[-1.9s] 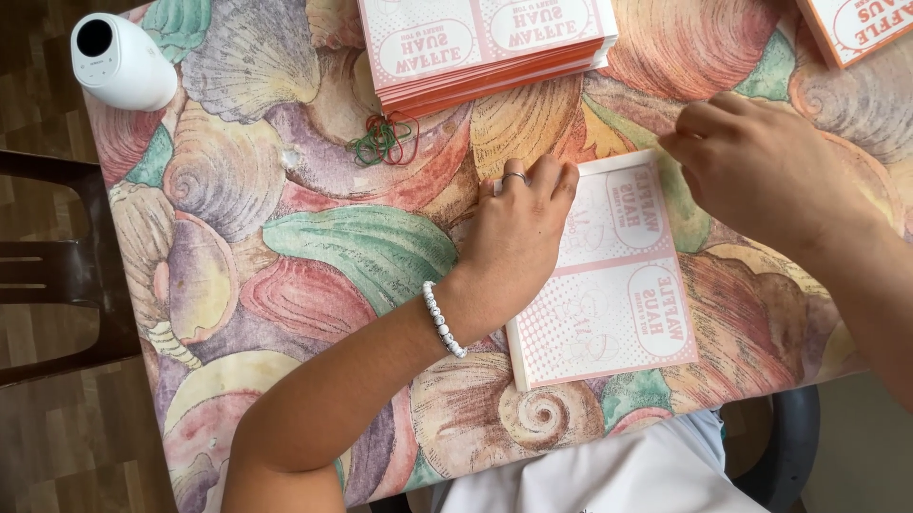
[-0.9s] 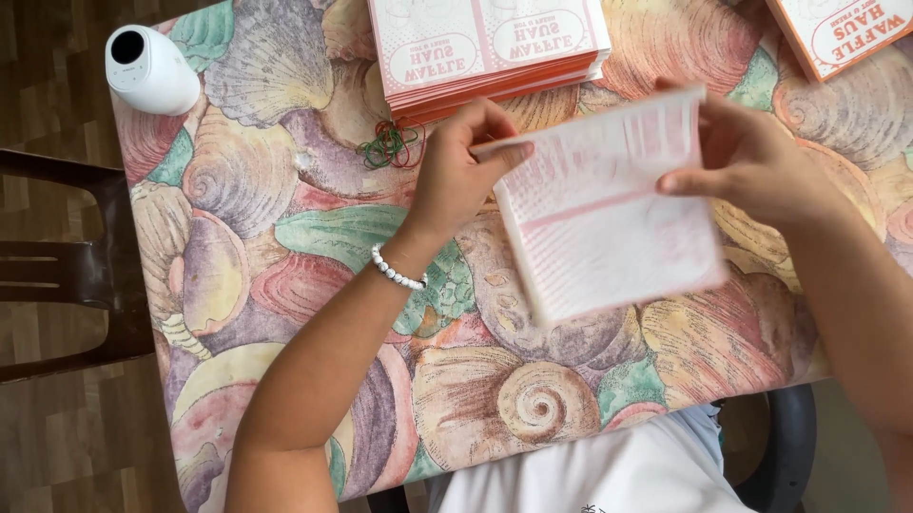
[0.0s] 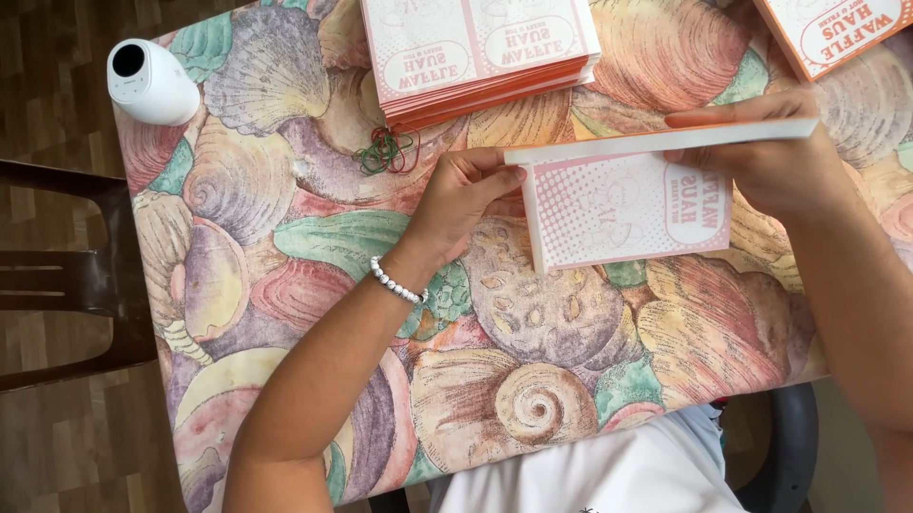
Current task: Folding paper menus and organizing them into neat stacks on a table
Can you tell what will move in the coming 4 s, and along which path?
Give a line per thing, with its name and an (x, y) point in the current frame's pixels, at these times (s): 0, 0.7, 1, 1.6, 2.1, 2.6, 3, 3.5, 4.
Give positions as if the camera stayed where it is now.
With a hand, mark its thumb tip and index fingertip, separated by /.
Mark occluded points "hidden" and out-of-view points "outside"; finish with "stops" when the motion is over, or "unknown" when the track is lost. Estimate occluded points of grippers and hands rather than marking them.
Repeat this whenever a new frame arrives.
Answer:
orange and white Waffle Haus paper menu: (635, 178) (615, 184) (570, 203) (632, 176) (629, 183) (610, 196) (586, 212) (570, 218) (546, 226)
left hand: (526, 176)/(533, 169) (520, 155)/(515, 123) (548, 159)/(565, 137) (556, 188)/(559, 154) (558, 191)/(560, 162) (542, 181)/(546, 163) (543, 195)/(551, 178) (543, 203)/(559, 186) (522, 168)/(522, 154)
right hand: (670, 153)/(673, 122) (709, 171)/(683, 117) (621, 234)/(610, 70) (610, 187)/(630, 154) (604, 193)/(628, 174) (644, 226)/(695, 92) (635, 221)/(692, 197) (604, 240)/(602, 197) (602, 256)/(616, 222)

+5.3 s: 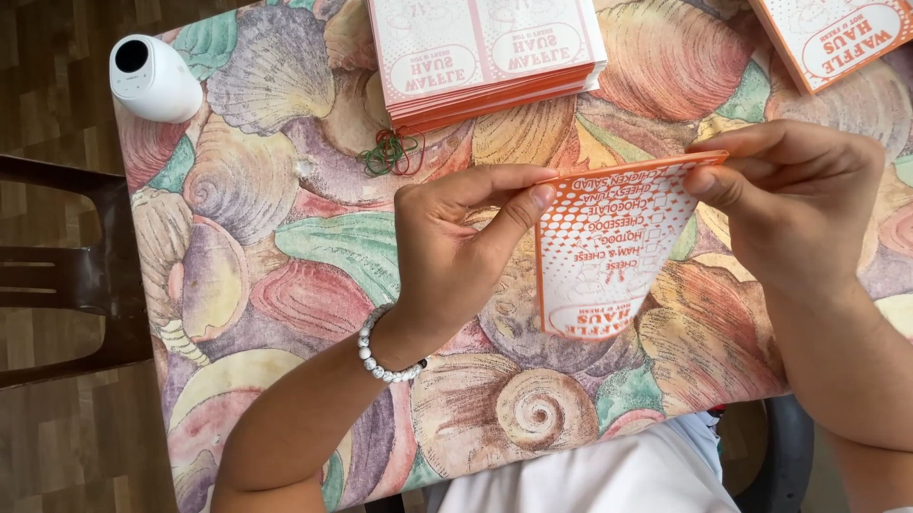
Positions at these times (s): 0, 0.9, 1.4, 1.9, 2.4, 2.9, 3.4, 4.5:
orange and white Waffle Haus paper menu: (611, 242) (604, 202) (584, 171) (626, 211) (623, 213) (618, 216) (623, 213) (612, 216)
left hand: (548, 190)/(549, 177) (534, 169)/(535, 156) (518, 180)/(512, 157) (561, 232)/(574, 205) (553, 251)/(576, 204) (556, 259)/(577, 200) stops
right hand: (689, 179)/(705, 145) (596, 154)/(637, 107) (530, 202)/(545, 207) (569, 276)/(577, 271) (584, 270)/(583, 265) (682, 265)/(652, 251) (679, 265)/(656, 252) (700, 171)/(698, 171)

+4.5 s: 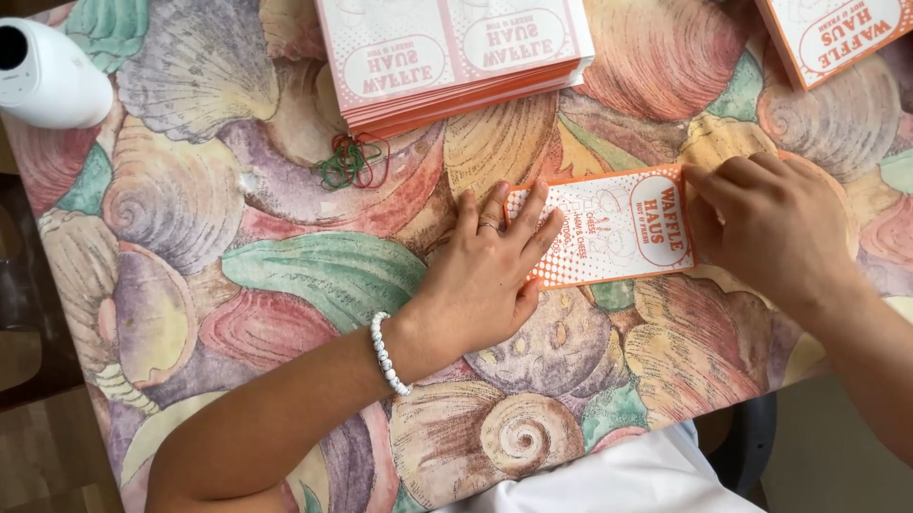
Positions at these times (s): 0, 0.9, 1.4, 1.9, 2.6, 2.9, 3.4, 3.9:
orange and white Waffle Haus paper menu: (599, 228) (604, 229) (600, 230) (609, 228) (611, 245) (622, 239) (647, 213) outside
left hand: (543, 282)/(560, 210) (540, 287)/(554, 210) (537, 289)/(551, 212) (541, 290)/(547, 205) (537, 281)/(535, 210) (522, 205)/(518, 179) (547, 164)/(538, 159) (458, 100)/(424, 65)
right hand: (692, 179)/(689, 177) (665, 296)/(652, 278) (642, 189)/(622, 174) (655, 290)/(649, 276) (632, 213)/(628, 207) (647, 194)/(657, 198) (628, 155)/(638, 161) outside

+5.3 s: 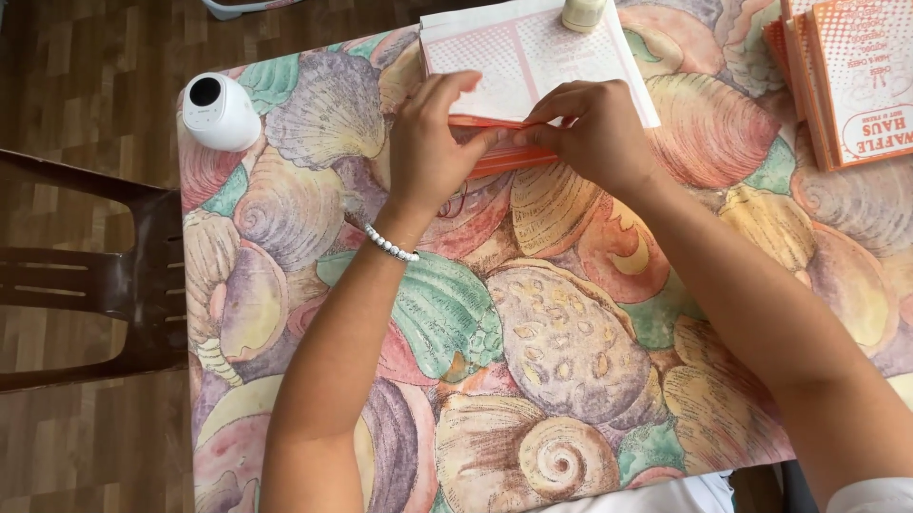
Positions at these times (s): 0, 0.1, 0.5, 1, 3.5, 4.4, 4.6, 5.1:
orange and white Waffle Haus paper menu: (534, 64) (535, 64) (534, 64) (538, 70) (492, 120) (617, 191) (612, 184) (612, 182)
left hand: (502, 131)/(479, 82) (504, 129)/(462, 71) (497, 111)/(450, 88) (487, 105)/(469, 101) (426, 81)/(431, 64) (498, 158)/(501, 168) (494, 162)/(496, 184) (492, 171)/(497, 176)
right hand: (516, 134)/(524, 126) (517, 127)/(528, 123) (521, 118)/(533, 114) (523, 112)/(535, 117) (603, 11)/outside (664, 177)/(678, 150) (666, 171)/(683, 157) (661, 180)/(681, 153)

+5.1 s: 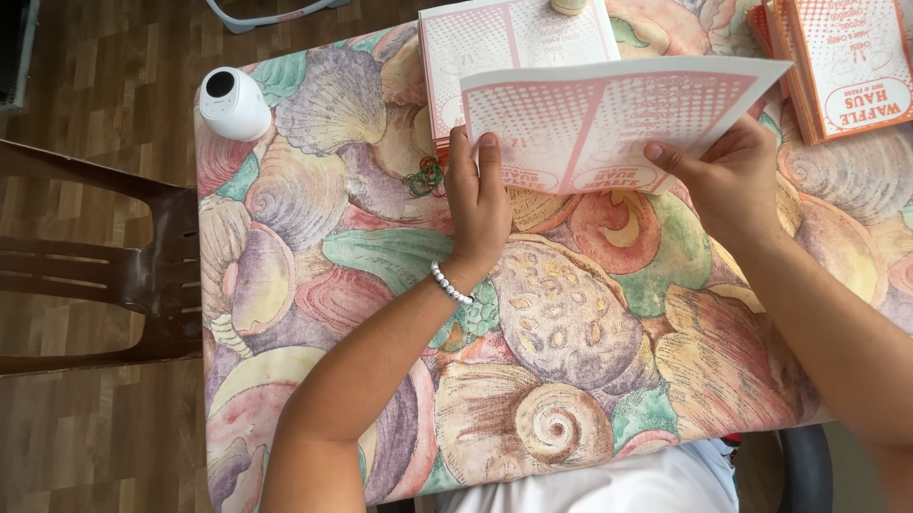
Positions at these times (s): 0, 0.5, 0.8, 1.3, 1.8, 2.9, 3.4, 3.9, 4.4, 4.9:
orange and white Waffle Haus paper menu: (588, 128) (588, 133) (589, 127) (586, 130) (589, 123) (584, 131) (566, 139) (621, 294) (615, 285) (615, 282)
left hand: (486, 141)/(492, 148) (491, 141)/(491, 158) (491, 143)/(491, 158) (489, 144)/(489, 162) (488, 134)/(491, 146) (489, 143)/(494, 154) (491, 151)/(500, 164) (500, 229)/(498, 205) (520, 224)/(523, 216) (518, 222)/(522, 223)
right hand: (648, 150)/(666, 123) (645, 151)/(658, 135) (644, 149)/(662, 118) (647, 145)/(663, 129) (651, 145)/(664, 127) (659, 117)/(823, 1) (563, 76)/(599, 95) (581, 203)/(575, 206) (571, 214)/(570, 212) (577, 212)/(580, 212)

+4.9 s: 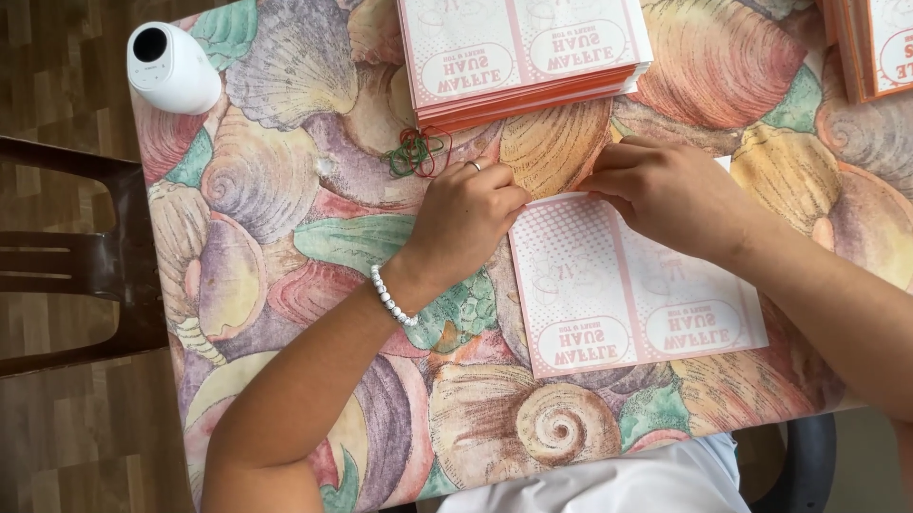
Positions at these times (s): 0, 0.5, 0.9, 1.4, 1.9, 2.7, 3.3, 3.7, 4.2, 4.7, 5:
orange and white Waffle Haus paper menu: (631, 274) (631, 271) (631, 276) (629, 277) (628, 277) (632, 268) (588, 176) (602, 173) (583, 156) (580, 150) (584, 148)
left hand: (519, 205)/(523, 206) (517, 201)/(521, 208) (525, 203)/(515, 225) (505, 218)/(504, 245) (506, 222)/(504, 251) (570, 202)/(573, 204) (487, 147)/(492, 144) (488, 168)/(450, 81) (463, 160)/(473, 149) (459, 171)/(468, 194) (462, 167)/(474, 136)
right hand: (587, 194)/(591, 193) (610, 198)/(571, 195) (601, 212)/(576, 202) (607, 207)/(568, 198) (593, 215)/(574, 206) (629, 196)/(636, 194) (730, 171)/(724, 53) (726, 136)/(740, 97) (685, 158)/(699, 94) (668, 156)/(677, 123) (665, 153)/(678, 125)

